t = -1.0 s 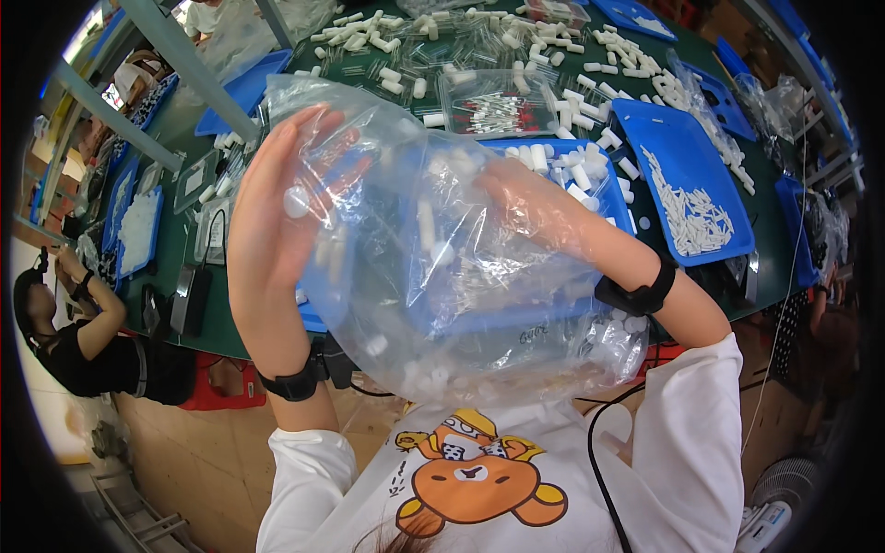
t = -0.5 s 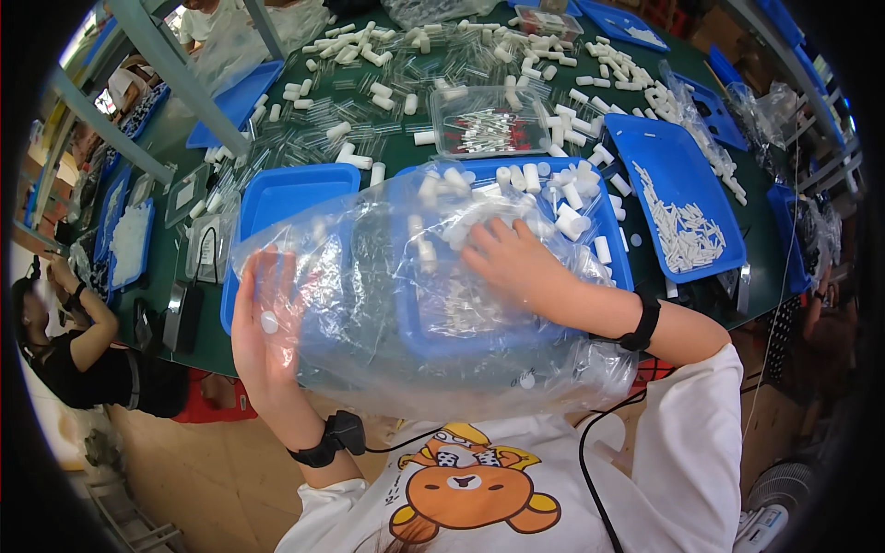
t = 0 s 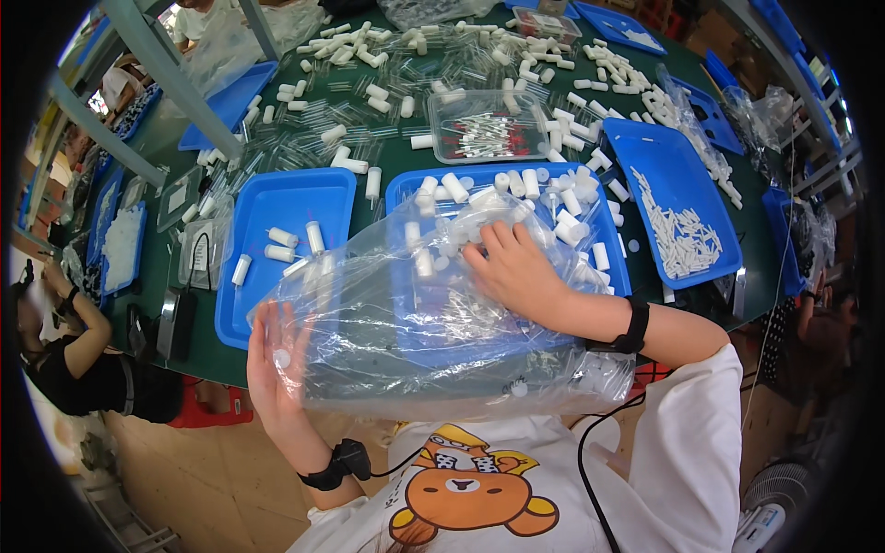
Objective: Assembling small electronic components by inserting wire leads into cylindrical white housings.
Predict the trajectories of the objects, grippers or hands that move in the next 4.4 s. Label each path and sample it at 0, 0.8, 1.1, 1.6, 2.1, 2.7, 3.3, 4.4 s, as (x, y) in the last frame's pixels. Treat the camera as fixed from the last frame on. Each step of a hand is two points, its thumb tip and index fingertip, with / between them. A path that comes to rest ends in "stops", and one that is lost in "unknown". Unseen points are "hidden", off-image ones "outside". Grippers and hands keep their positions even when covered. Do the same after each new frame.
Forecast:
large clear plastic bag of small caps: (442, 315) (445, 315) (449, 315) (452, 324) (464, 326) (509, 327) (503, 329) (475, 315)
left hand: (252, 325)/(263, 308) (261, 322)/(271, 307) (259, 326)/(271, 310) (297, 365)/(331, 346) (330, 374)/(350, 360) (402, 362)/(442, 330) (400, 331)/(466, 296) (403, 296)/(454, 271)
right hand: (484, 277)/(482, 253) (492, 273)/(488, 256) (509, 222)/(514, 219) (543, 268)/(554, 252) (578, 234)/(586, 264) (606, 235)/(605, 250) (570, 258)/(538, 249) (480, 294)/(487, 236)

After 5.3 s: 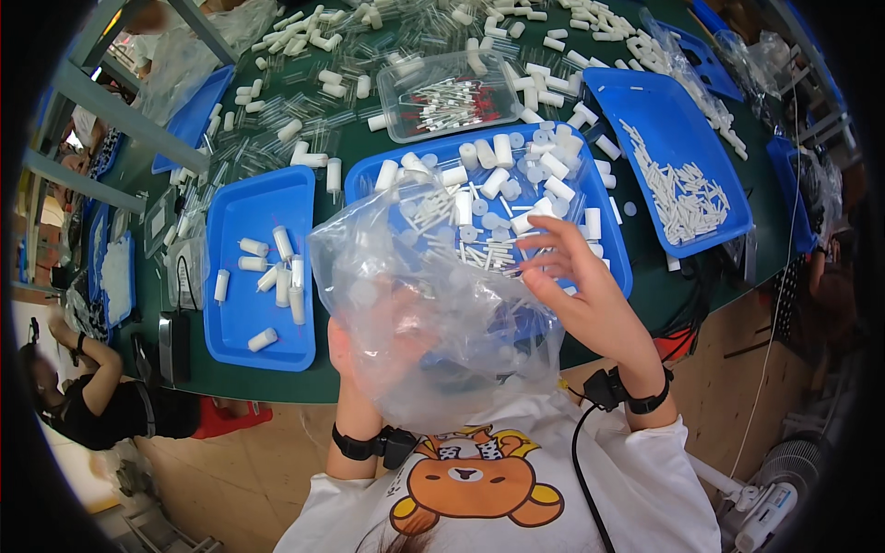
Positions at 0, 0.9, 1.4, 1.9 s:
large clear plastic bag of small caps: (436, 311) (491, 371) (833, 289) (794, 129)
left hand: (334, 313)/(382, 269) (460, 390)/(475, 309) (489, 411)/(479, 334) (368, 345)/(365, 330)
right hand: (519, 286)/(530, 227) (549, 460)/(556, 424) unknown

